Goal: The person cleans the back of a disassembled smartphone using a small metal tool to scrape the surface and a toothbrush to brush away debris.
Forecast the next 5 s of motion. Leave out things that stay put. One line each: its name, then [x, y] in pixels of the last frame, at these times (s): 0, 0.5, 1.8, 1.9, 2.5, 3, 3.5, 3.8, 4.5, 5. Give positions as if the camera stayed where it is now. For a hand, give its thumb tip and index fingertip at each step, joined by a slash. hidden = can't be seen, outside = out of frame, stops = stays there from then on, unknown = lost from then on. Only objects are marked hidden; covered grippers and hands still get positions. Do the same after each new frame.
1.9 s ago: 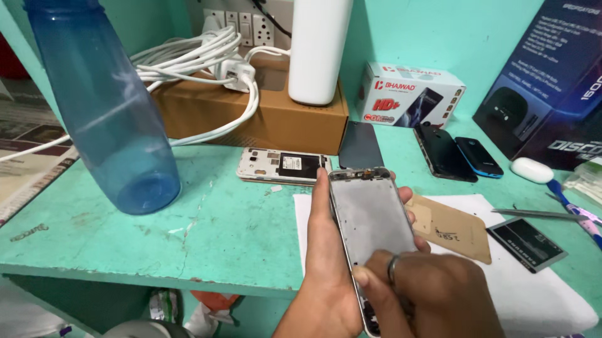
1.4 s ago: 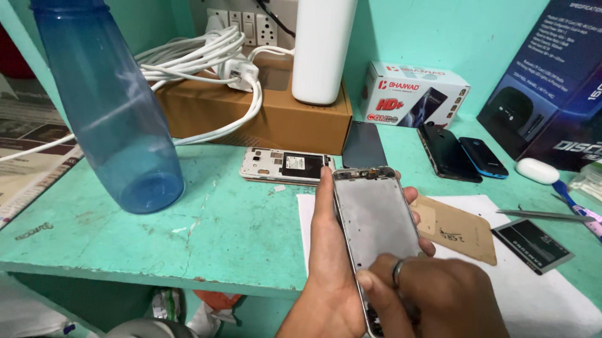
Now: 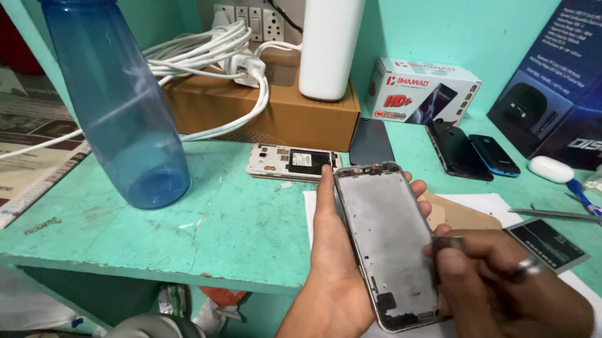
disassembled smartphone frame with grey metal plate: [388, 242] [382, 226] [389, 220] [388, 220] [388, 219] [389, 221] [390, 223] stops
small metal scraper blade: [448, 246] [461, 217] [381, 244] [376, 247] [369, 243] hidden hidden hidden hidden hidden
left hand: [319, 171]/[401, 180] [327, 157]/[435, 168] [338, 170]/[412, 162] [336, 173]/[407, 165] [340, 170]/[409, 165] [340, 175]/[406, 172] [344, 172]/[412, 175] stops
right hand: [457, 251]/[451, 250] [478, 215]/[456, 216] [395, 247]/[401, 242] [393, 248]/[399, 248] [378, 243]/[385, 252] [375, 253]/[391, 272] [379, 254]/[389, 272] [374, 248]/[389, 266] [375, 259]/[392, 277] [376, 258]/[393, 277]

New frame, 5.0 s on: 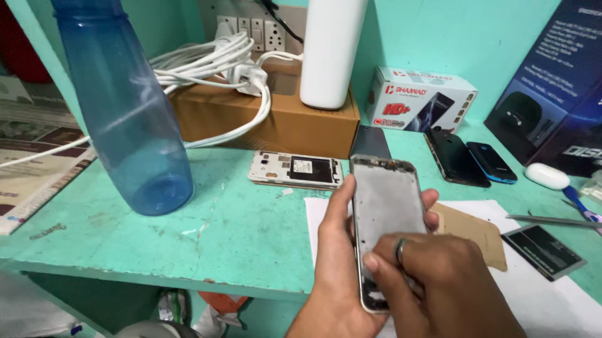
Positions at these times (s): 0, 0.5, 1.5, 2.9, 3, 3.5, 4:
right hand: [375, 263]/[392, 281] [376, 253]/[386, 269] [373, 255]/[387, 274] [367, 273]/[383, 290] [374, 262]/[383, 275] stops

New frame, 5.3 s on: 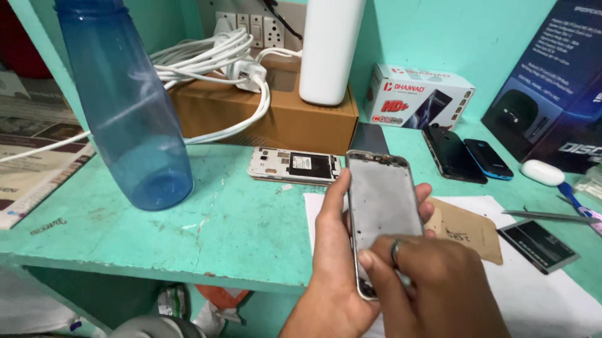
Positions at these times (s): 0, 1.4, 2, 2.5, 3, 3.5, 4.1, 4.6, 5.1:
right hand: [368, 259]/[381, 278] [366, 265]/[377, 281] [362, 271]/[373, 281] [368, 269]/[376, 279] [370, 273]/[387, 290] [369, 263]/[378, 278] [366, 257]/[377, 274] [364, 260]/[375, 273] [366, 264]/[380, 278]

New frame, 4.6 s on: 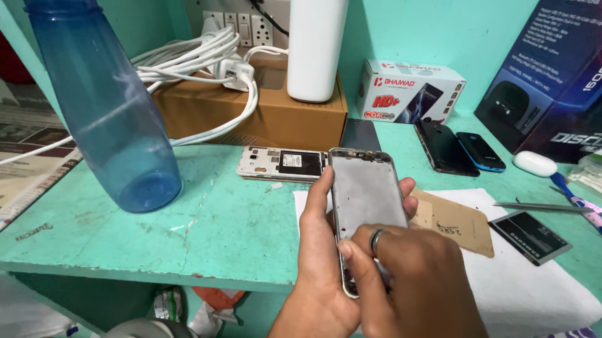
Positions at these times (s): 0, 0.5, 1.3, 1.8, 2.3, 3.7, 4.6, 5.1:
right hand: [355, 253]/[366, 267] [356, 258]/[370, 271] [359, 256]/[372, 272] [355, 253]/[368, 270] [358, 245]/[370, 263] [354, 247]/[368, 266] [348, 258]/[371, 277] [342, 278]/[378, 290]

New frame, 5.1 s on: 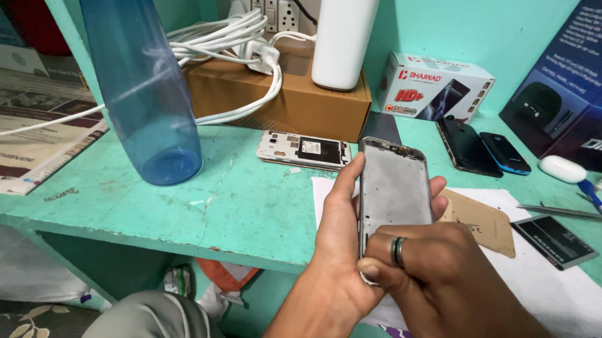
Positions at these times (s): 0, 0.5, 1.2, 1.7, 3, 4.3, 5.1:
disassembled smartphone frame with grey metal plate: [396, 210] [399, 211] [396, 207] [398, 207] [428, 225] [429, 226] [424, 227]
left hand: [356, 156]/[420, 170] [359, 156]/[424, 171] [358, 152]/[421, 161] [361, 149]/[428, 158] [397, 176]/[422, 199] [396, 182]/[420, 218] [402, 171]/[423, 202]
right hand: [365, 265]/[401, 279] [377, 275]/[403, 287] [579, 164]/[558, 190] [553, 270]/[538, 309] [417, 243]/[401, 235] [379, 252]/[372, 236] [393, 266]/[382, 250]

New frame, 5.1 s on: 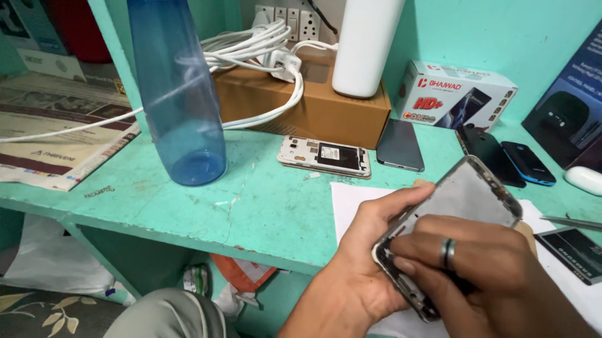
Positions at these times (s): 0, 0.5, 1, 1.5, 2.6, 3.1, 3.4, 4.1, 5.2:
disassembled smartphone frame with grey metal plate: [448, 235] [456, 240] [451, 231] [450, 231] [453, 238] [456, 240] [447, 233] [441, 219] [431, 216]
small metal scraper blade: [389, 254] hidden hidden hidden hidden hidden hidden [537, 203] [495, 254]
left hand: [426, 179]/[447, 210] [430, 186]/[447, 213] [425, 185]/[453, 194] [424, 187]/[449, 197] [421, 197]/[441, 203] [422, 193]/[445, 199] [420, 183]/[473, 198] [407, 174]/[466, 184] [396, 172]/[452, 173]
right hand: [417, 272]/[405, 256] [411, 278]/[403, 261] [428, 296]/[423, 282] [423, 297]/[421, 285] [429, 293]/[414, 276] [437, 302]/[419, 280] [468, 332]/[451, 309] [549, 213]/[535, 209] [566, 256]/[576, 250]

